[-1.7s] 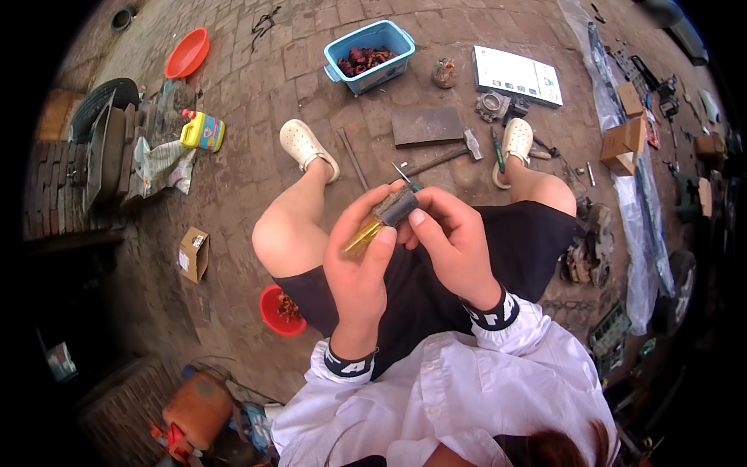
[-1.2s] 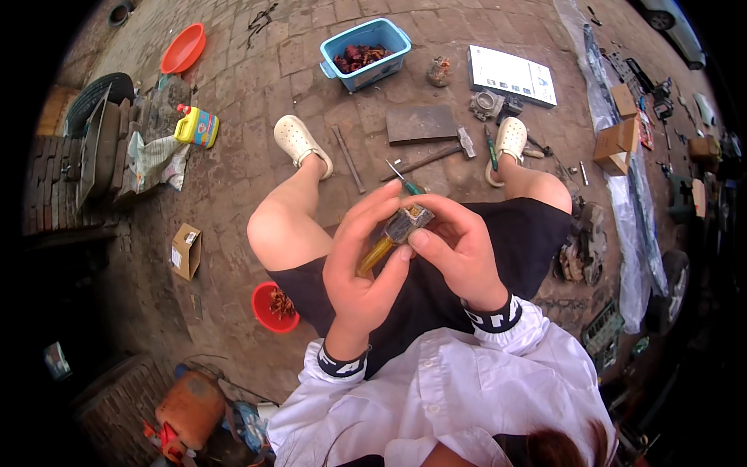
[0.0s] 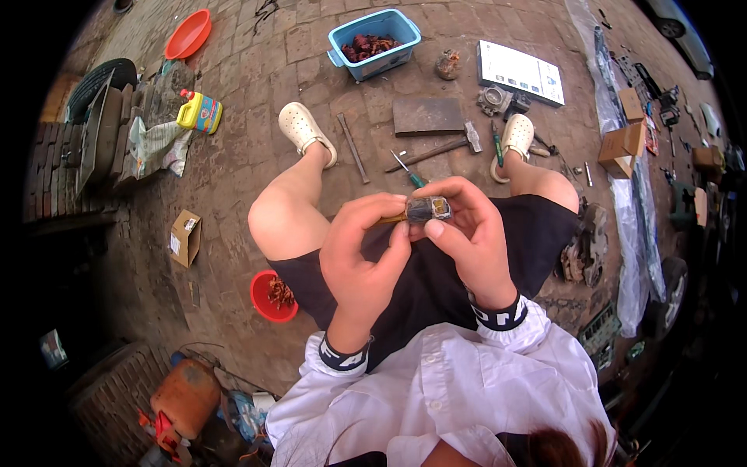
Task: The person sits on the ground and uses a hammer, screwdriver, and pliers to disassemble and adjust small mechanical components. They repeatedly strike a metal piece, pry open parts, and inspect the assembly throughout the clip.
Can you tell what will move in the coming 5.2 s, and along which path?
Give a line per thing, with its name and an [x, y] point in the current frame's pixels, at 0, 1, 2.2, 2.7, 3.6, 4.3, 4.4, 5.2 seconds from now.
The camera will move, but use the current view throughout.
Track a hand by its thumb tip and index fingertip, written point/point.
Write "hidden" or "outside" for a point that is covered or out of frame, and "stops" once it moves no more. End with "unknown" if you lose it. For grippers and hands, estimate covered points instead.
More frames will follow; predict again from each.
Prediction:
brass and dark metal cylindrical component: [414, 210] [434, 192] [507, 137] [493, 145] [473, 158] [286, 100] [289, 102] [309, 107]
green-handled flathead screwdriver: [410, 173] [410, 173] [410, 173] [410, 173] [410, 173] [410, 173] [411, 171] [353, 63]
left hand: [403, 223]/[395, 209] [394, 212]/[383, 186] [396, 132]/[394, 126] [466, 117]/[465, 97] [468, 167]/[457, 127] [275, 94]/[304, 93] [278, 96]/[307, 96] [340, 116]/[329, 107]
right hand: [428, 222]/[419, 194] [457, 188]/[448, 170] [530, 139]/[521, 134] [520, 140]/[498, 140] [493, 153]/[482, 161] [428, 188]/[439, 191] [427, 194]/[439, 193] [403, 101]/[401, 90]

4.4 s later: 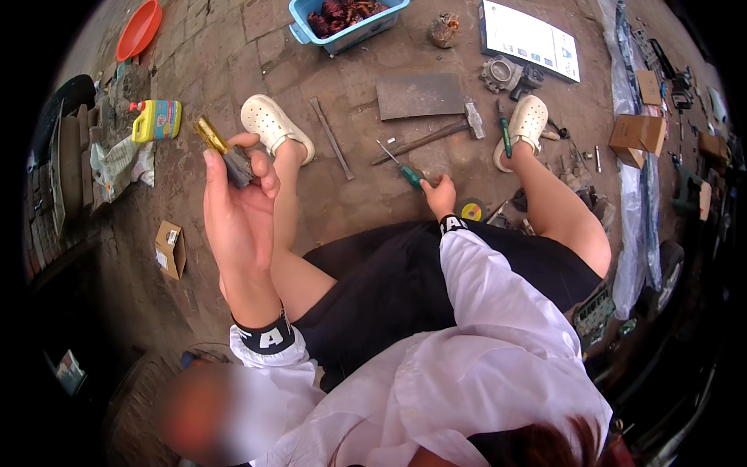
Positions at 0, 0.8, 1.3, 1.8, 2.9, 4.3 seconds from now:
brass and dark metal cylindrical component: [226, 153] [251, 173] [308, 157] [306, 166] [273, 159] [291, 146]
green-handled flathead screwdriver: [403, 167] [315, 110] [333, 251] [322, 245] [309, 222] [332, 241]
left hand: [208, 151]/[250, 135] [296, 190]/[280, 168] [366, 192]/[321, 164] [354, 189]/[312, 170] [328, 166]/[305, 162] [309, 150]/[298, 144]
right hand: [421, 180]/[435, 177] [391, 118]/[387, 97] [481, 199]/[461, 155] [476, 216]/[450, 175] [447, 205]/[438, 161] [437, 216]/[413, 177]

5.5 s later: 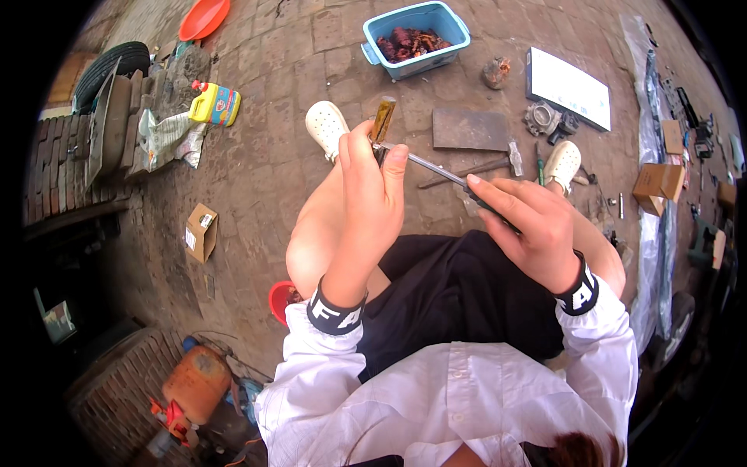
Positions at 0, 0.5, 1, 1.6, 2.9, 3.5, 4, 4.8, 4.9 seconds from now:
brass and dark metal cylindrical component: [379, 133] [374, 132] [369, 134] [371, 132] [454, 159] [464, 165] [451, 166] [460, 160] [459, 159]
green-handled flathead screwdriver: [469, 187] [464, 187] [455, 190] [458, 190] [502, 145] [496, 141] [492, 138] [509, 133] [515, 132]
left hand: [393, 146]/[376, 124] [385, 145]/[368, 122] [380, 143]/[367, 136] [387, 143]/[375, 138] [436, 178]/[443, 132] [443, 186]/[461, 138] [454, 195]/[459, 150] [460, 188]/[465, 152] [459, 186]/[466, 151]
right hand: [493, 213]/[476, 180] [486, 214]/[473, 182] [472, 215]/[463, 184] [475, 213]/[466, 183] [458, 176]/[459, 166] [464, 175]/[468, 170] [467, 180]/[467, 174] [483, 162]/[492, 147] [484, 161]/[490, 150]

